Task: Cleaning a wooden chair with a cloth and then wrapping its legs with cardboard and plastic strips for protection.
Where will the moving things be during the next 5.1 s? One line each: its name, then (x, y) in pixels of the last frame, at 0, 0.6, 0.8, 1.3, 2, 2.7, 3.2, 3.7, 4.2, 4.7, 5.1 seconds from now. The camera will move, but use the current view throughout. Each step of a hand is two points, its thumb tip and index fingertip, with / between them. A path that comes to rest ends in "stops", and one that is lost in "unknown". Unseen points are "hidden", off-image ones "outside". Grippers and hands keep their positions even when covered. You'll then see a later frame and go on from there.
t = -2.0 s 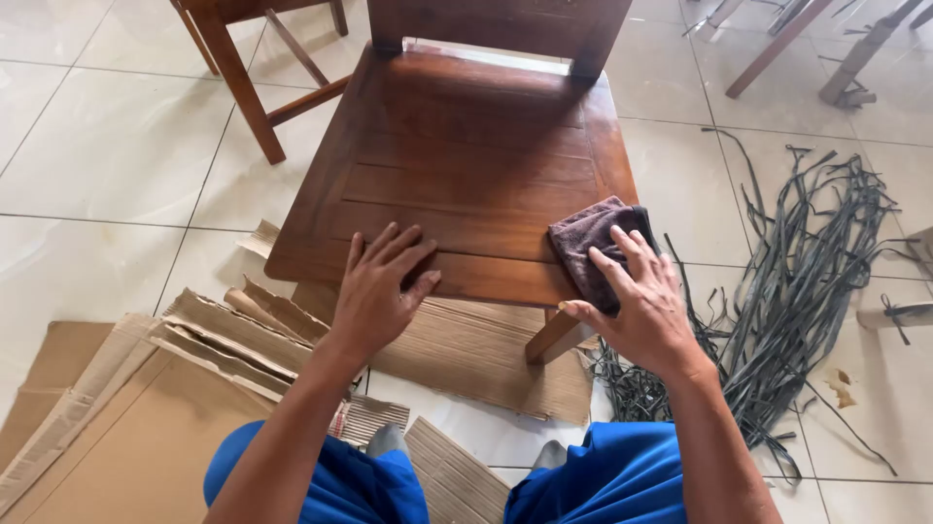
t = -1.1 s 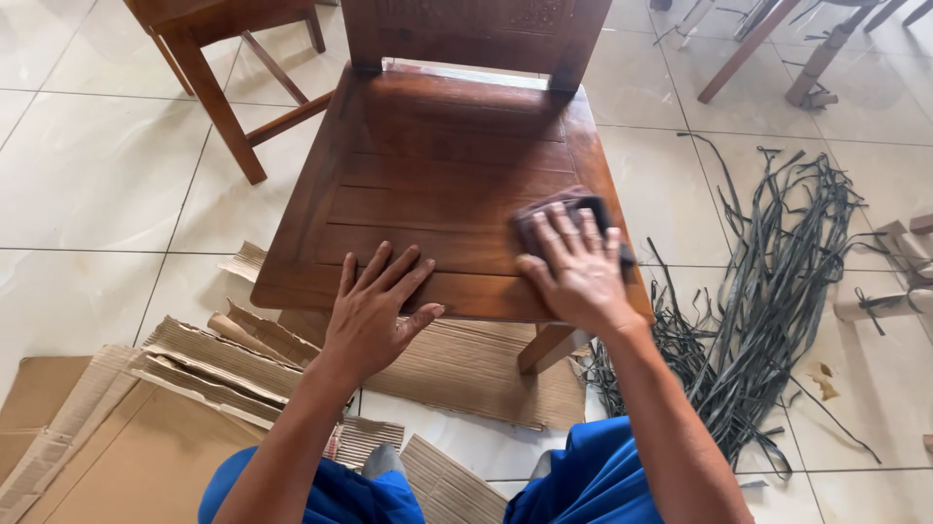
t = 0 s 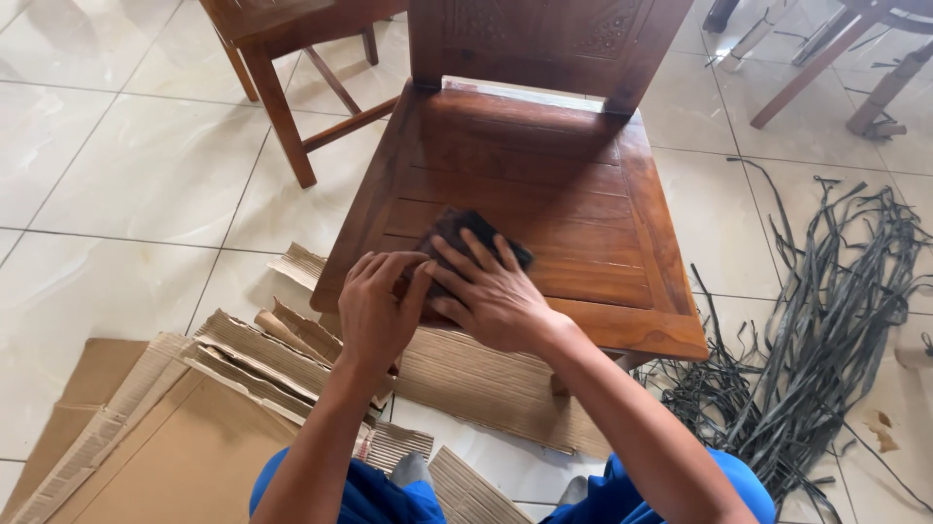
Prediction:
dark purple-grey cleaning cloth: (469, 256) (482, 211) (437, 251) (493, 211) (637, 273) (600, 274) (590, 232) (628, 205) (599, 182) (502, 190) (569, 158)
left hand: (432, 270)/(427, 261) (415, 279)/(412, 266) (378, 263)/(369, 256) (353, 245)/(351, 217) (481, 300)/(477, 258) (521, 309)/(516, 263) (523, 311)/(520, 266) (529, 313)/(513, 260) (459, 271)/(460, 228) (447, 255)/(445, 219) (433, 227)/(427, 205)
right hand: (446, 302)/(438, 264) (440, 247)/(444, 206) (399, 305)/(395, 253) (444, 244)/(458, 199) (593, 299)/(603, 257) (566, 310)/(562, 269) (539, 259)/(549, 220) (587, 226)/(596, 192) (567, 215)/(569, 177) (479, 235)/(470, 197) (535, 181)/(544, 151)

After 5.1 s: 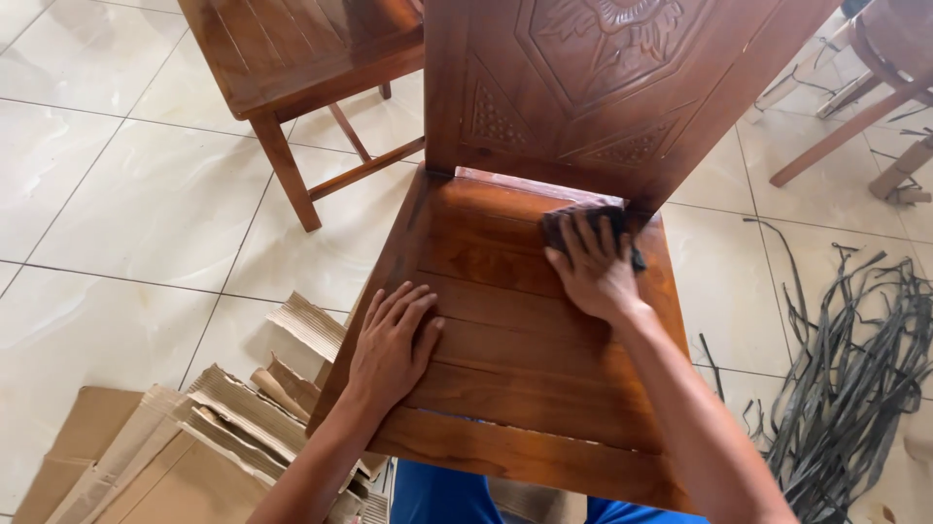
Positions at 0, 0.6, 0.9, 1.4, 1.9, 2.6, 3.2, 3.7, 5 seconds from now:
dark purple-grey cleaning cloth: (590, 234) (451, 264) (631, 267) (591, 241) (450, 212) (651, 252) (644, 253) (585, 233) (653, 184)
left hand: (441, 321)/(436, 294) (434, 311)/(423, 276) (478, 351)/(476, 301) (476, 344)/(469, 295) (466, 350)/(455, 302) (475, 323)/(466, 288) (574, 258)/(568, 229) (571, 241)/(561, 210) (577, 252)/(565, 231)
right hand: (553, 257)/(565, 222) (414, 322)/(405, 275) (586, 278)/(607, 248) (545, 243)/(570, 215) (421, 241)/(419, 210) (615, 271)/(623, 238) (597, 270)/(614, 234) (556, 273)/(556, 236) (611, 208)/(616, 180)

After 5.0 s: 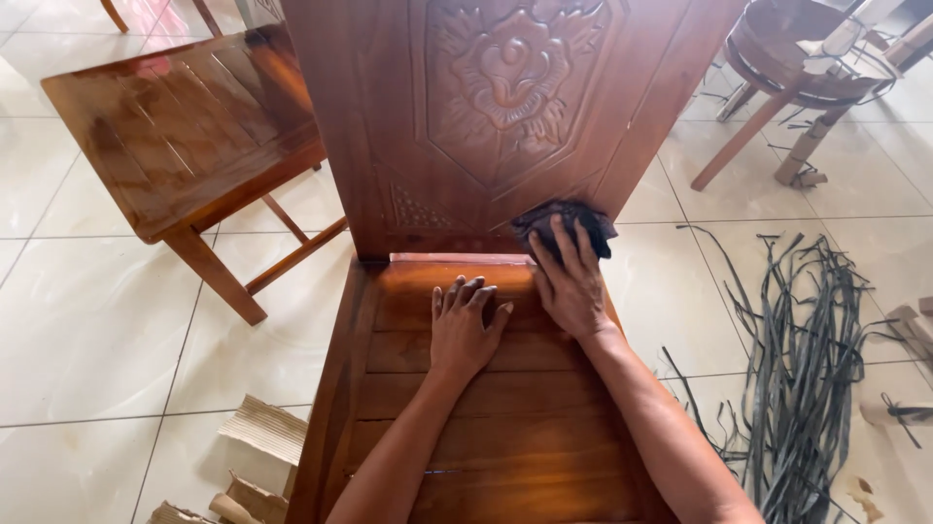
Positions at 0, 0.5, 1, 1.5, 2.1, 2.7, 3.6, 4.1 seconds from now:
dark purple-grey cleaning cloth: (564, 233) (533, 227) (505, 198) (458, 179) (386, 221) (495, 149) (625, 120) (636, 56)
right hand: (531, 262)/(528, 235) (520, 254)/(499, 238) (478, 236)/(466, 207) (434, 219)/(420, 185) (385, 251)/(350, 233) (449, 199)/(460, 148) (569, 159)/(600, 112) (572, 106)/(614, 45)

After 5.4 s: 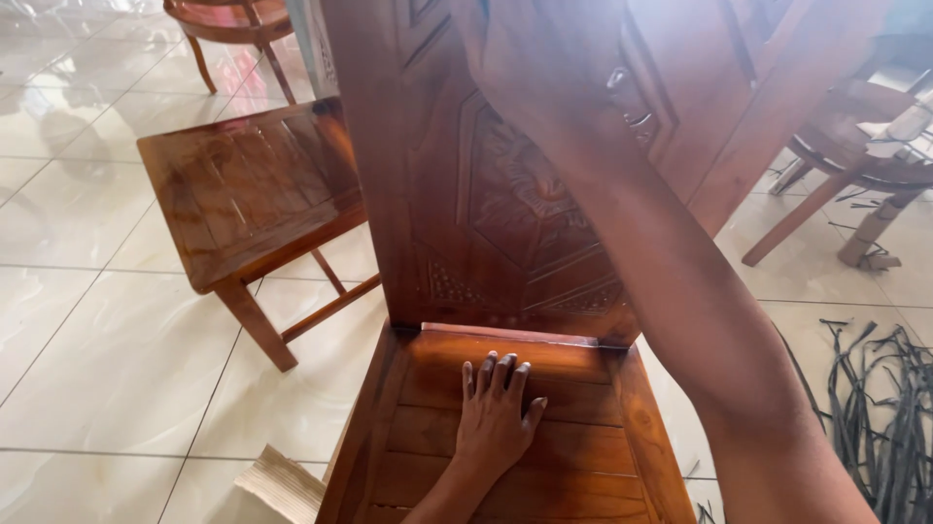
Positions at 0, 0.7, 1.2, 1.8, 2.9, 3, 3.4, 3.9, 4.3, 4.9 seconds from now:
dark purple-grey cleaning cloth: hidden (465, 214) (651, 105) (552, 234) (556, 343) (572, 358) (589, 366) (570, 374) (636, 369) (592, 379)
right hand: (436, 23)/outside (437, 259)/(419, 222) (574, 131)/(633, 70) (505, 290)/(518, 236) (543, 366)/(525, 339) (555, 388)/(541, 355) (556, 396)/(567, 352) (541, 416)/(544, 369) (605, 385)/(639, 360) (551, 413)/(570, 368)

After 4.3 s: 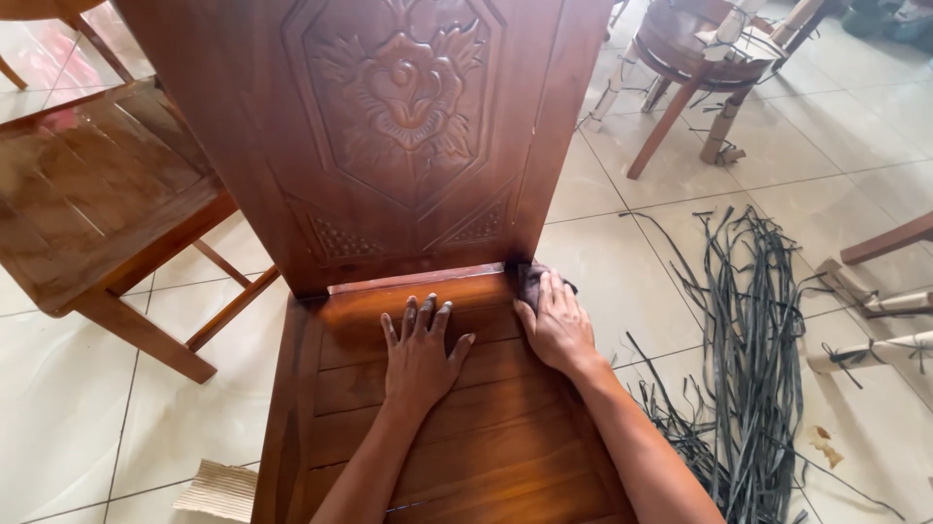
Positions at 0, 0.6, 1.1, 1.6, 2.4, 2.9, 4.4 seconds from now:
dark purple-grey cleaning cloth: (544, 285) (504, 301) (489, 303) (484, 306) (509, 312) (497, 309) (452, 302)
left hand: (472, 339)/(448, 308) (461, 329)/(446, 305) (454, 321)/(439, 300) (452, 321)/(438, 299) (458, 326)/(447, 306) (457, 324)/(446, 304) (363, 366)/(346, 343)
right hand: (518, 305)/(546, 277) (471, 341)/(483, 297) (464, 340)/(464, 304) (455, 344)/(454, 307) (478, 348)/(484, 308) (468, 348)/(473, 304) (425, 340)/(431, 299)

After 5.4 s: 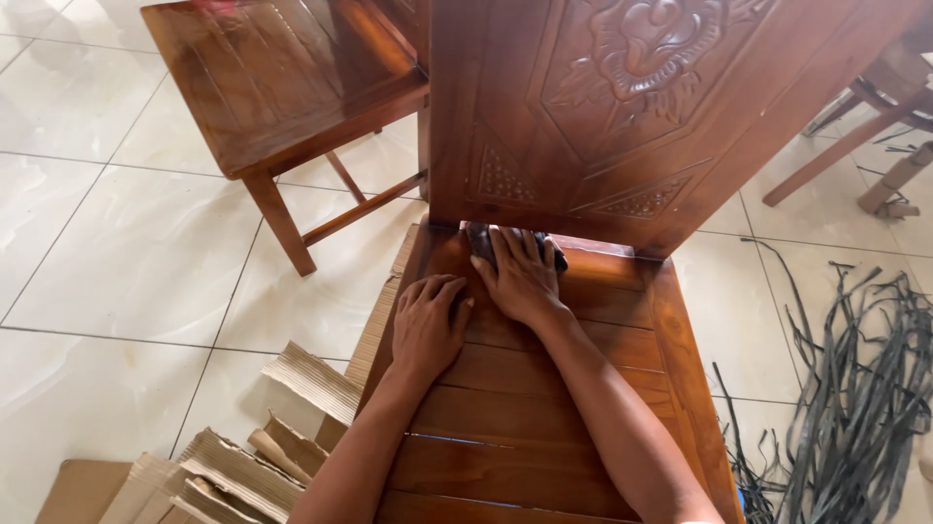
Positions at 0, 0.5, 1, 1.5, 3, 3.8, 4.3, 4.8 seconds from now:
dark purple-grey cleaning cloth: (513, 249) (442, 260) (502, 272) (653, 315) (522, 325) (671, 364) (599, 412) (563, 367)
left hand: (472, 304)/(463, 281) (469, 293)/(455, 268) (468, 296)/(458, 262) (467, 301)/(463, 269) (506, 325)/(504, 290) (544, 388)/(547, 340) (543, 376)/(536, 335) (536, 360)/(535, 334)
right hand: (478, 261)/(493, 231) (430, 318)/(416, 266) (474, 310)/(477, 265) (609, 328)/(634, 296) (484, 376)/(497, 324) (634, 396)/(648, 349) (567, 472)/(573, 401) (520, 434)/(527, 365)

